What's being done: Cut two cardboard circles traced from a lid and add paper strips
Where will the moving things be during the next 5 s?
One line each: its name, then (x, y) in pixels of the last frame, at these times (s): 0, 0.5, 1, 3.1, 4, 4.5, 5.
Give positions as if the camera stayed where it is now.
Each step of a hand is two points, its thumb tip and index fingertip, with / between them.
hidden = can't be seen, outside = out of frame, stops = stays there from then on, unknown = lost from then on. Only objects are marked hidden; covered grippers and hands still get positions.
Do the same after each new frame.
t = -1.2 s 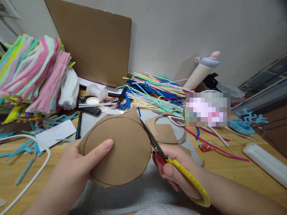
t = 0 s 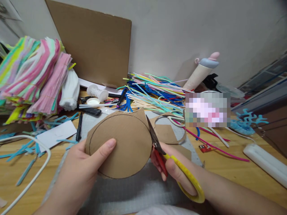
brown cardboard circle: (121, 146) (121, 146) (122, 147) (124, 151) (121, 151) (122, 151) (122, 153)
left hand: (118, 138)/(113, 131) (117, 139)/(113, 131) (119, 140)/(115, 133) (120, 145)/(116, 137) (118, 142)/(112, 135) (120, 143)/(115, 136) (122, 143)/(117, 137)
right hand: (167, 162)/(156, 165) (168, 164)/(160, 169) (165, 165)/(158, 170) (170, 171)/(162, 169) (170, 168)/(164, 169) (170, 164)/(157, 166) (170, 165)/(160, 171)

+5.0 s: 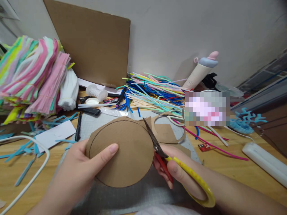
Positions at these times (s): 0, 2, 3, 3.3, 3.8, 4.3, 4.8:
brown cardboard circle: (121, 153) (120, 147) (119, 148) (116, 146) (122, 152) stops
left hand: (120, 143)/(116, 137) (119, 140)/(113, 128) (118, 140)/(111, 128) (114, 140)/(107, 126) (119, 143)/(116, 134) (119, 144)/(113, 132) (119, 144)/(113, 132)

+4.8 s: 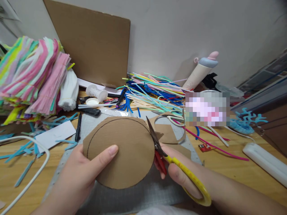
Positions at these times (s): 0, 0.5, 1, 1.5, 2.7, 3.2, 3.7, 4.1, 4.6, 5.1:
brown cardboard circle: (121, 153) (121, 153) (121, 154) (119, 154) (118, 148) (117, 147) (119, 149) (119, 149) (113, 147) (117, 149)
left hand: (119, 144)/(113, 133) (119, 143)/(111, 132) (120, 144)/(113, 132) (117, 145)/(108, 128) (122, 143)/(110, 129) (118, 142)/(104, 127) (121, 144)/(105, 128) (121, 144)/(106, 128) (115, 141)/(102, 126) (121, 145)/(109, 128)
right hand: (172, 170)/(155, 166) (171, 173)/(155, 166) (174, 169)/(161, 178) (168, 168)/(164, 175) unknown

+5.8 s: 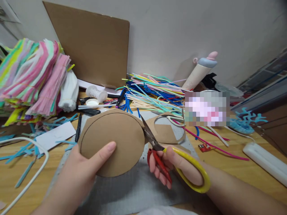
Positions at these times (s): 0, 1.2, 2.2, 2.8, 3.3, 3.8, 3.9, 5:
brown cardboard circle: (113, 144) (120, 150) (118, 154) (116, 144) (118, 146) (118, 147) (118, 148) (120, 153)
left hand: (117, 141)/(108, 127) (124, 144)/(113, 129) (121, 145)/(109, 127) (119, 141)/(111, 128) (122, 143)/(114, 128) (123, 144)/(119, 136) (123, 144)/(118, 134) (123, 147)/(118, 136)
right hand: (165, 146)/(153, 168) (164, 163)/(151, 167) (164, 163)/(165, 176) (160, 163)/(146, 166) (163, 159)/(148, 170) (164, 161)/(154, 174) (164, 161)/(154, 175) unknown

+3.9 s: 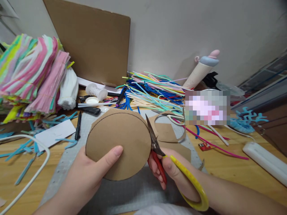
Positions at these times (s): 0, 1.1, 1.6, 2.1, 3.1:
brown cardboard circle: (118, 146) (120, 151) (122, 154) (120, 151) (118, 145)
left hand: (124, 142)/(119, 132) (124, 146)/(119, 134) (127, 147)/(123, 138) (121, 144)/(119, 139) (122, 141)/(118, 131)

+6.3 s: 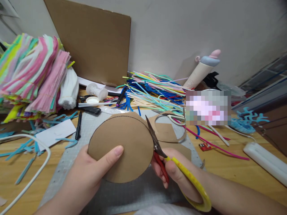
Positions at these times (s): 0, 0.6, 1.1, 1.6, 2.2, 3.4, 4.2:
brown cardboard circle: (121, 149) (118, 148) (121, 153) (124, 156) (123, 156) (120, 144) (120, 147)
left hand: (126, 143)/(122, 138) (122, 141)/(115, 129) (125, 148)/(121, 141) (128, 149)/(123, 142) (128, 148)/(123, 143) (125, 142)/(115, 127) (124, 144)/(110, 126)
right hand: (167, 165)/(159, 176) (166, 164)/(167, 176) (172, 172)/(156, 172) (173, 176)/(160, 175) (167, 164)/(165, 177) (168, 168)/(148, 174) (168, 167)/(152, 175)

